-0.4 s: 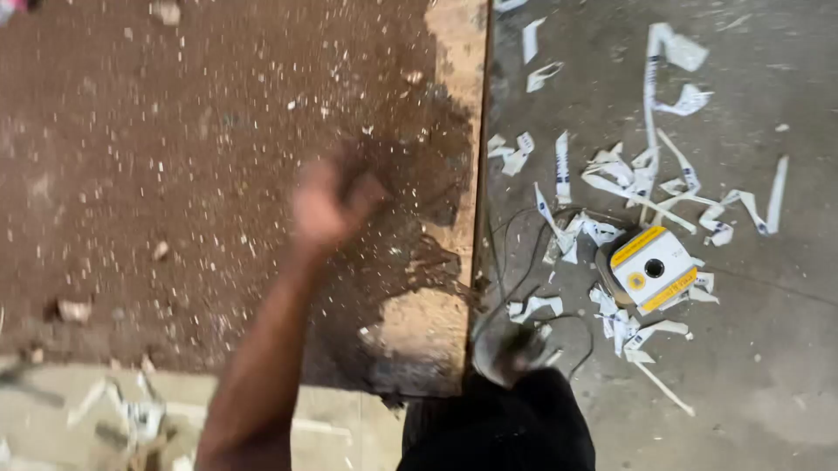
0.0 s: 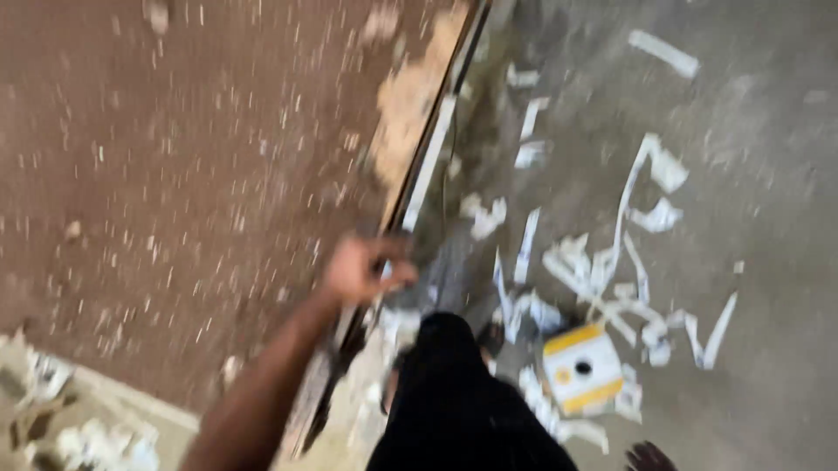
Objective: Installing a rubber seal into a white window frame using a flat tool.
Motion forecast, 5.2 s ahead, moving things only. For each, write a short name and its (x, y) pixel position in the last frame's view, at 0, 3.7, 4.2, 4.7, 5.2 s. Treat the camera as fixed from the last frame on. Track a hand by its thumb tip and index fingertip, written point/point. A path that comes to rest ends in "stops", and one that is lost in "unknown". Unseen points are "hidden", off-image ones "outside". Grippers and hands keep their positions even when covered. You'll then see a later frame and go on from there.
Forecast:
white window frame: hidden (385, 152) (40, 310) (75, 309) (33, 267)
left hand: (407, 278)/(403, 251) (210, 223)/(287, 120) (59, 316)/(48, 319) outside outside

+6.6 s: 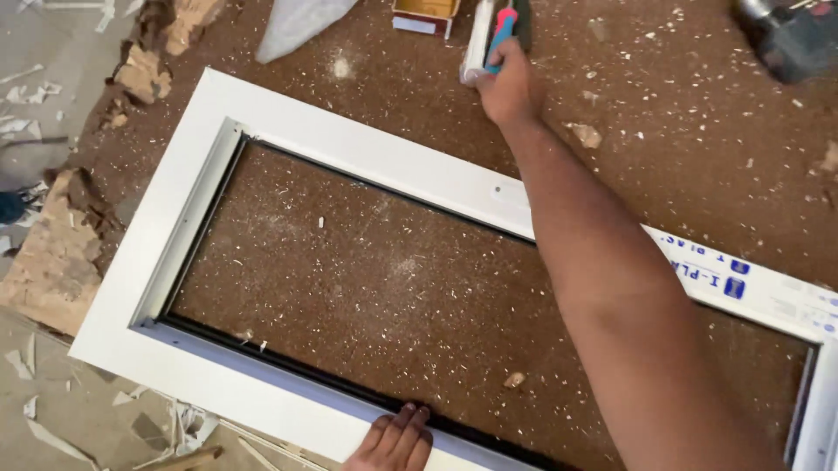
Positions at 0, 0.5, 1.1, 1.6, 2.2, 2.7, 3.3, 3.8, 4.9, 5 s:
white window frame: (393, 429) (432, 425) outside outside outside outside outside outside outside outside
chisel with red and blue handle: (505, 20) (812, 356) outside outside outside outside outside outside outside outside
left hand: (420, 448)/(417, 435) outside/(421, 406) outside outside outside outside outside outside/(686, 464) outside outside
right hand: (475, 76)/(497, 61) (726, 438)/(699, 377) outside outside (802, 307)/(810, 281) outside outside outside outside outside

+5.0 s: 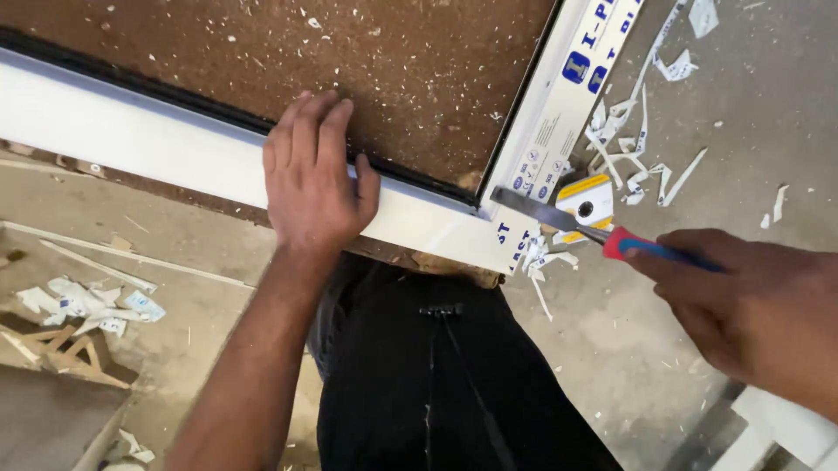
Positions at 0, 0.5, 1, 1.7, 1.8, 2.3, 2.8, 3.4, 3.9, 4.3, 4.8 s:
white window frame: (164, 144) (143, 133) (179, 138) (139, 126) (125, 137) (117, 138) (117, 138) (125, 122) (174, 132) (160, 136) (165, 139)
chisel with red and blue handle: (602, 237) (554, 238) (564, 260) (544, 238) (569, 224) (646, 267) (605, 270) (561, 240) (559, 241) (557, 238) (548, 236)
left hand: (359, 159)/(342, 100) (363, 152)/(348, 97) (372, 146)/(363, 95) (415, 175)/(411, 130) (424, 180)/(418, 138) (452, 187)/(453, 179) (474, 173)/(478, 173) (415, 156)/(414, 150) (414, 153)/(415, 138) (414, 154)/(412, 130) (459, 198)/(456, 155)
right hand: (678, 292)/(639, 248) (637, 323)/(596, 254) (641, 339)/(606, 282) (583, 280)/(567, 255) (608, 274)/(605, 244) (674, 327)/(684, 293) (663, 329)/(644, 289) (645, 313)/(600, 257) (622, 302)/(594, 262) (599, 283)/(579, 249) (587, 267)/(576, 239)

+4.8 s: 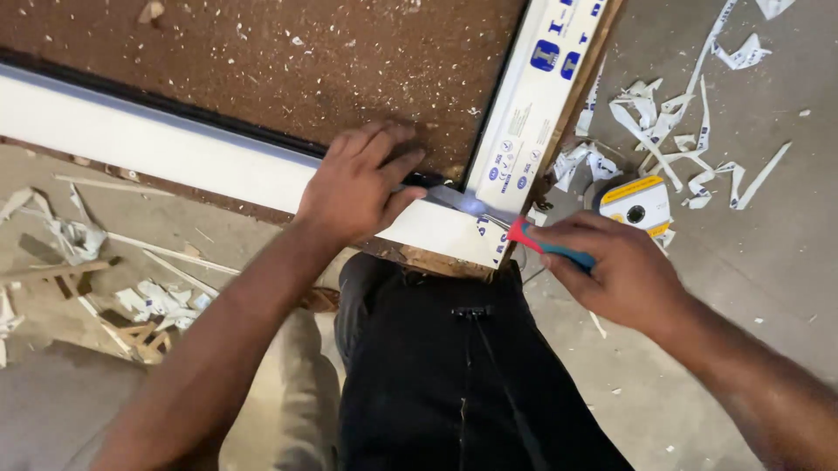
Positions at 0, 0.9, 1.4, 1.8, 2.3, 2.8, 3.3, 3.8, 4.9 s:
white window frame: (164, 150) (111, 140) (112, 135) (133, 146) (136, 139) outside stops
chisel with red and blue handle: (508, 228) (536, 251) (516, 245) (505, 222) (495, 213) (440, 200) (371, 178) (317, 165) (159, 137)
black rubber seal strip: (223, 122) (223, 122) (223, 122) (216, 121) (221, 104) (234, 90) (97, 69) outside outside
left hand: (419, 193)/(417, 153) (425, 188)/(423, 184) (414, 179)/(415, 176) (401, 173)/(399, 167) (403, 172)/(400, 165) (339, 146)/(340, 146) (335, 156)/(342, 160) (289, 166)/(300, 171) outside
right hand: (549, 259)/(536, 230) (594, 308)/(574, 267) (556, 302)/(540, 257) (557, 273)/(536, 238) (549, 267)/(521, 227) (499, 262)/(463, 212) (424, 235)/(398, 201) (361, 220)/(338, 184) (193, 189)/(209, 186)

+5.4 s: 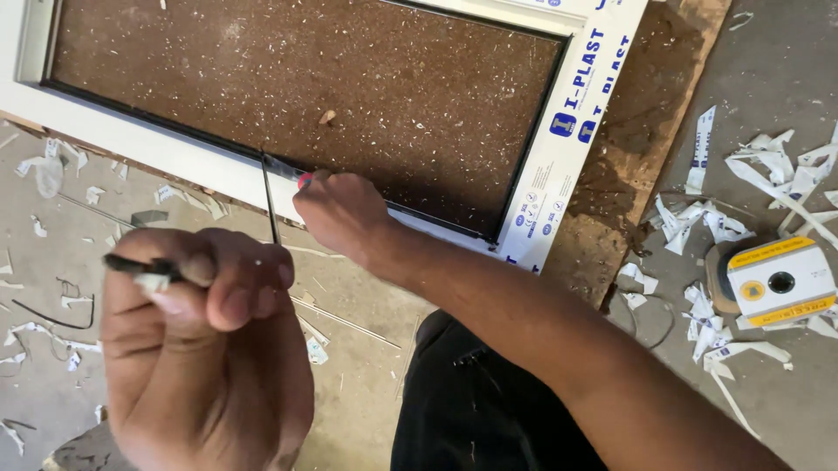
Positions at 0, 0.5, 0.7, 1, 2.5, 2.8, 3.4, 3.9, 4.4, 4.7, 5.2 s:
white window frame: (236, 177) (236, 177) (236, 177) (243, 184) (152, 133) (165, 141) (181, 155) (181, 153) (148, 144) stops
chisel with red and blue handle: (295, 175) (358, 175) (367, 194) (330, 191) (260, 157) (258, 155) (284, 176) (247, 150) (205, 134) (196, 144) (215, 150)
black rubber seal strip: (266, 170) (204, 175) (208, 160) (201, 160) (167, 105) (189, 111) (205, 122) (196, 117) (94, 94) (140, 125) (200, 157)
left hand: (184, 286)/(207, 315) (31, 300)/(32, 304) (151, 282)/(110, 266) (240, 184)/(216, 158) (190, 162)/(184, 160) (215, 165)/(197, 168) (216, 166)/(207, 173) (213, 154)/(203, 169) (109, 110)/(91, 110) (29, 97)/(25, 86) (67, 113)/(93, 107)
right hand: (319, 206)/(321, 200) (397, 202)/(385, 176) (406, 231)/(389, 203) (367, 220)/(352, 195) (268, 176)/(259, 156) (265, 175)/(255, 155) (286, 193)/(280, 175) (253, 166)/(239, 145) (214, 158)/(210, 141) (201, 171)/(201, 148) (213, 171)/(211, 149)

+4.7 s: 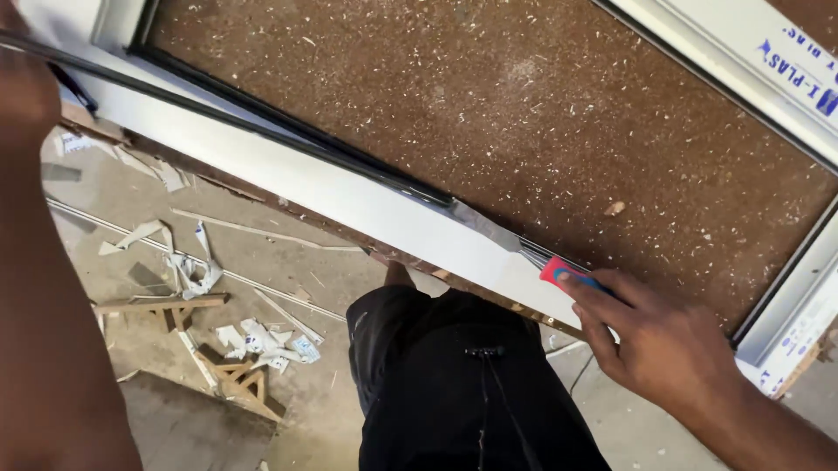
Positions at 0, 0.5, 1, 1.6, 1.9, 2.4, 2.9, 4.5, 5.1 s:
chisel with red and blue handle: (533, 258) (529, 255) (531, 247) (506, 242) (504, 224) (467, 212) (421, 191) (474, 220) (431, 194)
black rubber seal strip: (262, 131) (283, 160) (282, 137) (272, 110) (264, 107) (261, 102) (267, 116) (292, 156) (302, 134)
left hand: (43, 48)/(37, 26) (51, 55)/(89, 48) (4, 16)/(53, 21) outside/(39, 14) outside outside/(43, 14) (28, 0)/outside (81, 155)/(82, 127) (292, 133)/(260, 117)
right hand: (577, 311)/(564, 275) (575, 305)/(560, 270) (572, 298)/(557, 259) (552, 297)/(530, 259) (560, 283)/(527, 241) (512, 268)/(485, 230) (466, 257)/(445, 215) (514, 272)/(512, 238) (483, 227)/(462, 203)

